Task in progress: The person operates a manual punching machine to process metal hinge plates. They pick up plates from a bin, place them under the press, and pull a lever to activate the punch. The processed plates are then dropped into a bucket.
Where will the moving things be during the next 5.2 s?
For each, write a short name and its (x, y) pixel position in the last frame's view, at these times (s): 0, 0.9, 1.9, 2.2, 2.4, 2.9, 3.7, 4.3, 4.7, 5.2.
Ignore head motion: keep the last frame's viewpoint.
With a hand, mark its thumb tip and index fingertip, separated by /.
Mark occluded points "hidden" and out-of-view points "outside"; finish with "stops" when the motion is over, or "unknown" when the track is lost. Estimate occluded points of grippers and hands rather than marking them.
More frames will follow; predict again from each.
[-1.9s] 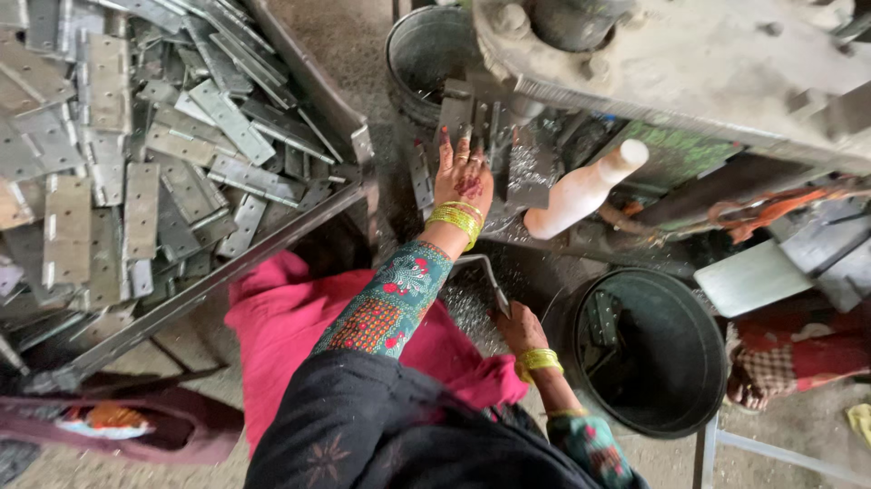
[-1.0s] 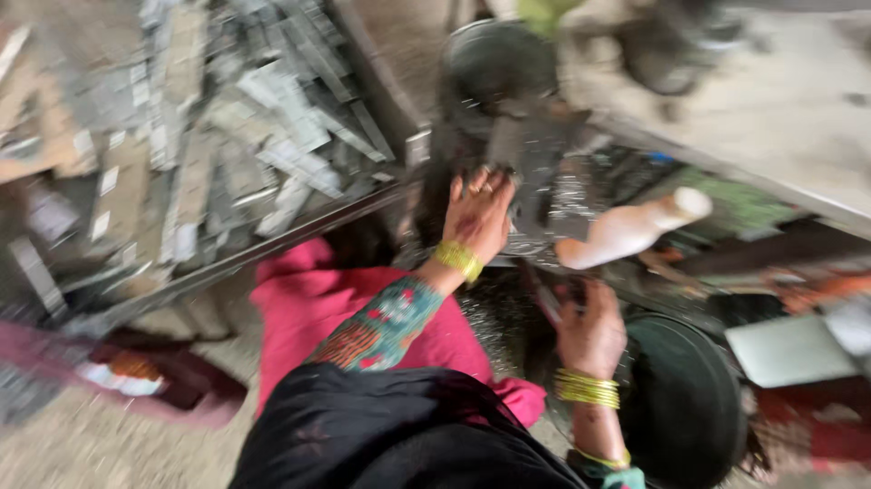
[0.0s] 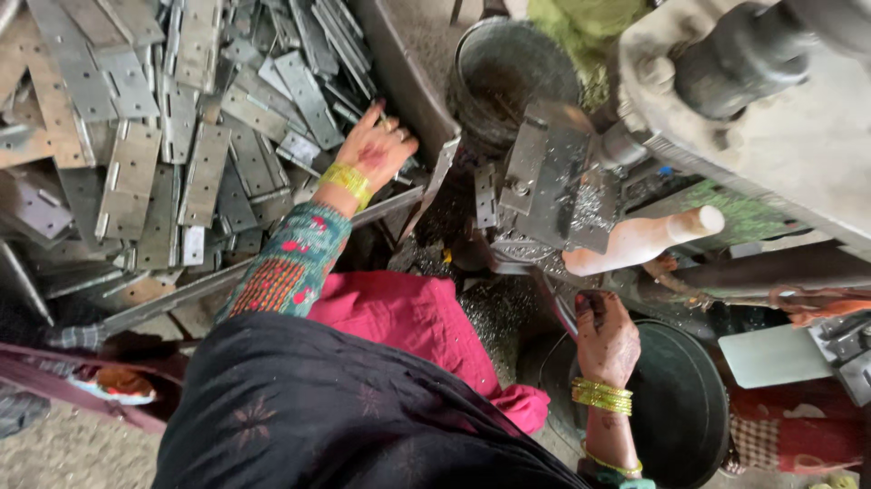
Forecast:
bent metal lever handle: (558, 307) (587, 263) (567, 274) (532, 298) (527, 299) (524, 300) (512, 287) (550, 265) (582, 248) (574, 250)
sliding steel jig: (540, 170) (540, 170) (540, 170) (555, 147) (548, 138) (538, 147) (519, 123) (522, 121) (539, 148) (520, 148)
steel hinge plate: (397, 152) (480, 293) (547, 178) (552, 174) (548, 168) (549, 164) (528, 133) (530, 138) (544, 139) (519, 168)
left hand: (400, 146)/(407, 145) (467, 277)/(466, 260) (540, 228)/(544, 201) (544, 212)/(542, 193) (541, 209)/(539, 186) (533, 196)/(534, 177) (518, 152)/(522, 145) (514, 170)/(524, 142) (505, 172)/(523, 152) (495, 214)/(506, 182)
right hand: (578, 296)/(586, 295) (482, 313)/(489, 273) (575, 285)/(583, 281) (532, 320)/(545, 321) (527, 320)/(535, 325) (525, 321)/(534, 324) (500, 319)/(512, 316) (537, 286)/(560, 277) (575, 252)/(591, 246) (585, 253)/(600, 259)

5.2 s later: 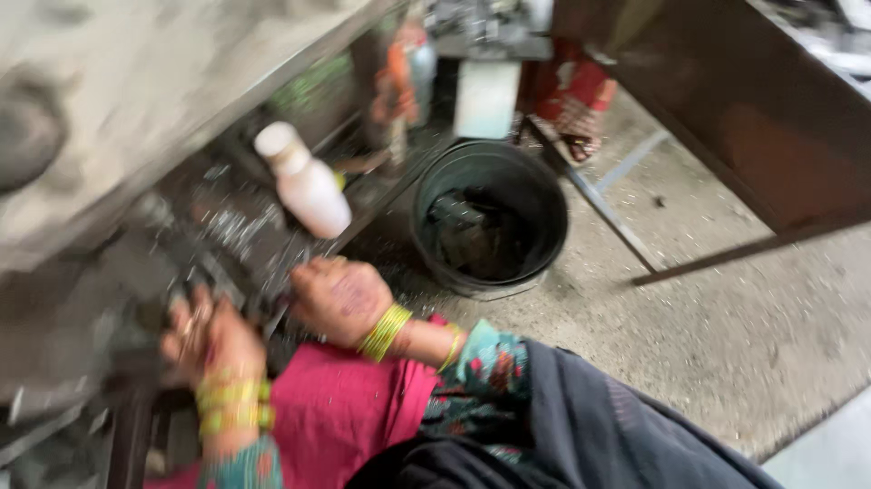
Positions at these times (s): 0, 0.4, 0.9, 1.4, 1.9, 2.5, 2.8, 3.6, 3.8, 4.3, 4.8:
bent metal lever handle: (279, 312) (326, 308) (365, 307) (352, 299) (366, 313) (367, 310) (373, 310) (344, 323) stops
sliding steel jig: (184, 278) (167, 269) (186, 273) (174, 263) (158, 269) (161, 258) (152, 256) (169, 298) stops
steel hinge plate: (211, 283) (217, 268) (226, 266) (214, 255) (190, 253) (183, 235) (173, 228) hidden hidden hidden hidden
steel hinge plate: hidden hidden hidden hidden hidden hidden hidden hidden (125, 471) (89, 467) (279, 346)
left hand: (253, 322)/(222, 299) (252, 300)/(232, 285) (254, 294)/(242, 288) (260, 299)/(244, 284) (241, 288)/(217, 277) (234, 274)/(221, 256) (207, 258)/(191, 251) outside (93, 475)/(95, 462) (106, 479)/(63, 487) (282, 364)/(264, 348)
right hand: (287, 303)/(305, 284) (340, 309)/(340, 284) (383, 322)/(400, 304) (367, 316)/(379, 296) (382, 327)/(397, 314) (383, 330)/(393, 315) (389, 320)/(396, 308) (332, 304)/(338, 287) stops

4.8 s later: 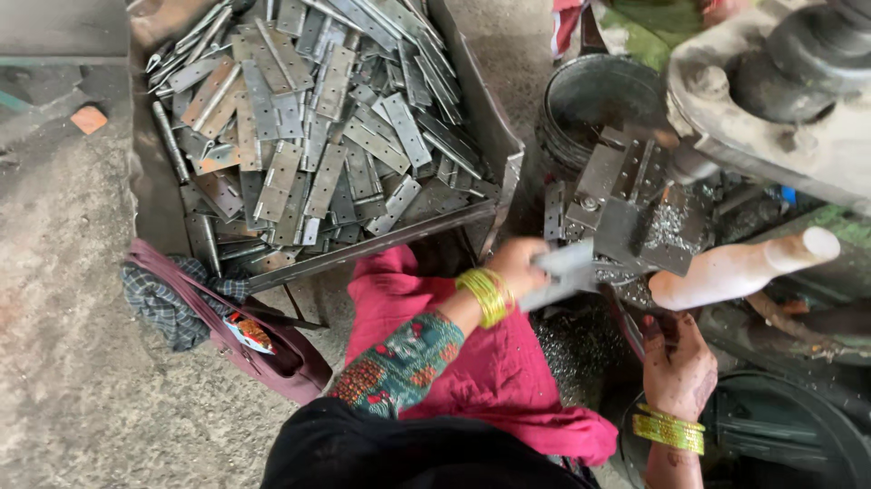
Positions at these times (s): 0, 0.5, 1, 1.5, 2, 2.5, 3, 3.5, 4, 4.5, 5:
bent metal lever handle: (626, 326) (630, 324) (621, 319) (590, 337) (588, 338) (588, 336) (587, 332) (616, 314) (617, 308) (592, 338) (601, 328)
sliding steel jig: (608, 187) (608, 187) (608, 187) (611, 169) (608, 170) (602, 169) (600, 161) (605, 178) (605, 178) (609, 172) (610, 165)
steel hinge plate: (561, 272) (606, 228) (627, 215) (617, 202) (620, 194) (621, 180) (622, 165) (658, 209) (611, 215) (619, 204) (626, 187)
left hand: (547, 280)/(552, 260) (563, 236)/(579, 215) (616, 261)/(618, 253) (599, 241)/(600, 229) (607, 228)/(605, 218) (609, 207)/(604, 195) (607, 193)/(605, 180) (627, 241)/(652, 218) (590, 250)/(590, 240) (601, 238)/(595, 235) (605, 213)/(605, 209)
right hand: (650, 319)/(661, 314) (649, 322)/(659, 321) (629, 325)/(649, 326) (578, 360)/(596, 367) (579, 356)/(590, 365) (580, 356)/(590, 365) (584, 356)/(607, 349) (634, 307)/(661, 291) (636, 311)/(655, 305) (591, 360)/(602, 363) (592, 352)/(611, 363)

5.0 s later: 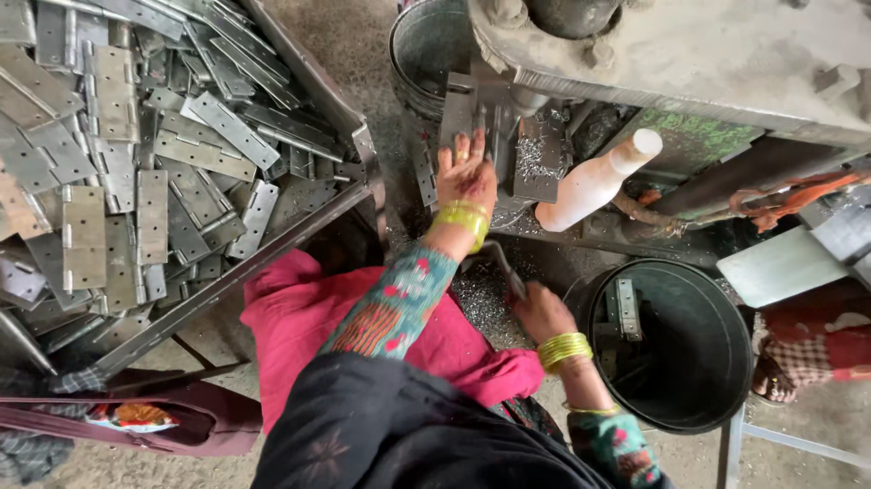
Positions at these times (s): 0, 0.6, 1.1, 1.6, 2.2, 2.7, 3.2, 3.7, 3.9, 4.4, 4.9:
bent metal lever handle: (510, 274) (506, 282) (527, 283) (520, 275) (518, 272) (520, 274) (521, 277) (522, 276) (516, 280) (516, 269) (522, 275)
sliding steel jig: (465, 120) (463, 116) (456, 149) stops
steel hinge plate: (490, 136) (486, 118) hidden hidden hidden hidden hidden hidden hidden hidden hidden
steel hinge plate: hidden hidden hidden hidden hidden hidden (284, 159) (269, 170) (311, 189) (486, 164) (491, 180)
left hand: (478, 167)/(479, 162) (481, 145)/(473, 115) (366, 213)/(364, 200) (307, 137)/(312, 133) (297, 135)/(292, 131) (298, 162)/(292, 137) (288, 148)/(284, 140) (263, 176)/(246, 156) (291, 190)/(281, 172) (472, 220)/(483, 200) (487, 241)/(485, 222)
right hand: (509, 300)/(528, 303) (512, 306)/(523, 306) (552, 274)/(560, 266) (542, 250)/(553, 245) (544, 250)/(554, 244) (539, 254)/(551, 249) (542, 255)/(554, 251) (540, 259)/(550, 255) (537, 260)/(547, 256) (535, 278)/(551, 262) (521, 286)/(534, 260)

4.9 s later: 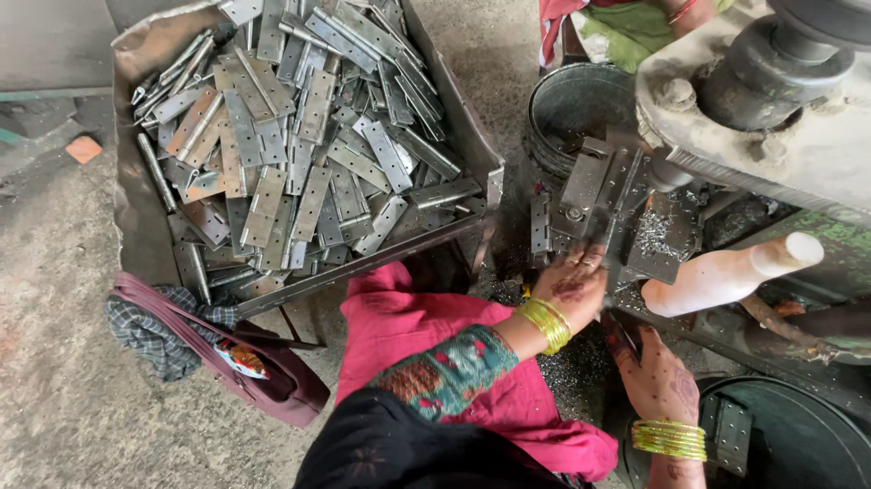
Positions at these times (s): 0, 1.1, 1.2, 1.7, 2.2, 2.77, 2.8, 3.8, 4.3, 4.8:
bent metal lever handle: (619, 333) (601, 336) (610, 326) (609, 328) (606, 327) (593, 331) (592, 336) (600, 337) (605, 327) (666, 330)
sliding steel jig: (591, 196) (590, 186) (596, 181) (591, 181) (588, 181) (584, 172) (584, 179) (589, 176) (588, 150) (603, 187)
steel hinge plate: (606, 234) (596, 219) (602, 214) (598, 212) (601, 200) (597, 193) (599, 199) (612, 188) (611, 158) (605, 241)
left hand: (588, 291)/(589, 273) (583, 257)/(584, 242) (584, 258)/(588, 240) (584, 266)/(584, 244) (585, 236)/(582, 225) (582, 233)/(582, 219) (583, 233)/(583, 219) (595, 220)/(593, 213) (601, 192)/(593, 184) (594, 260)/(597, 247)
right hand: (617, 343)/(635, 322) (583, 364)/(599, 372) (588, 363)/(599, 370) (588, 368)/(597, 368) (587, 371)/(589, 377) (574, 366)/(585, 376) (572, 367)/(583, 376) (576, 360)/(590, 374) (572, 359)/(590, 371) (695, 328)/(684, 312)

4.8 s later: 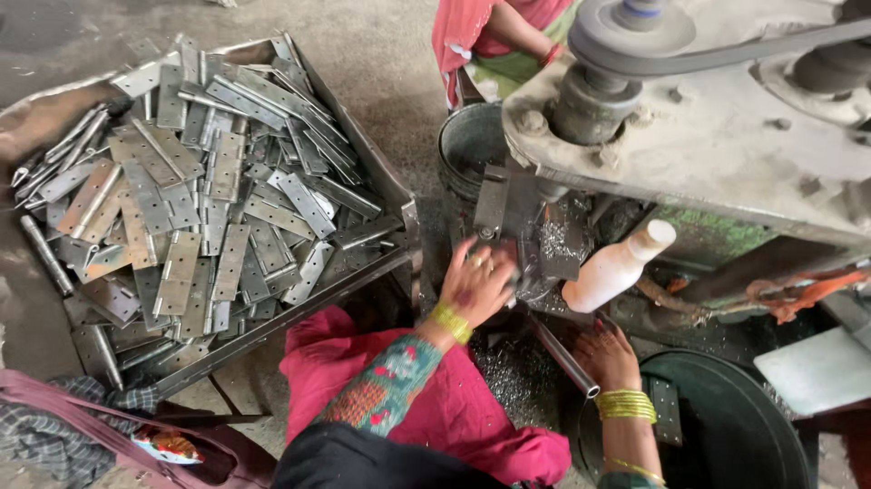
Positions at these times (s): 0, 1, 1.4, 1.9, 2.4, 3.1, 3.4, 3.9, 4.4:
bent metal lever handle: (563, 357) (563, 357) (538, 344) (522, 329) (515, 347) (516, 339) (506, 348) (495, 349) (446, 328)
sliding steel jig: (504, 211) (501, 211) (499, 212) (506, 206) (492, 206) (486, 206) (489, 202) (482, 195) (489, 220)
steel hinge plate: (514, 258) (513, 249) (517, 254) (529, 238) (510, 234) (509, 214) (513, 202) (511, 193) hidden
pale pink plastic bottle: (611, 270) (596, 252) (588, 249) stops
left hand: (508, 278)/(508, 265) (502, 273)/(505, 255) (511, 284)/(509, 260) (507, 272)/(510, 250) (505, 267)/(501, 253) (504, 240)/(503, 226) (505, 245)/(500, 234) (506, 232)/(505, 209) (402, 249)/(399, 230)
right hand: (610, 324)/(599, 310) (625, 315)/(613, 302) (597, 364)/(592, 342) (552, 351)/(559, 326) (520, 380)/(537, 384) (530, 380)/(537, 381) (525, 375)/(541, 387) (530, 378)/(543, 380) (557, 324)/(568, 316)

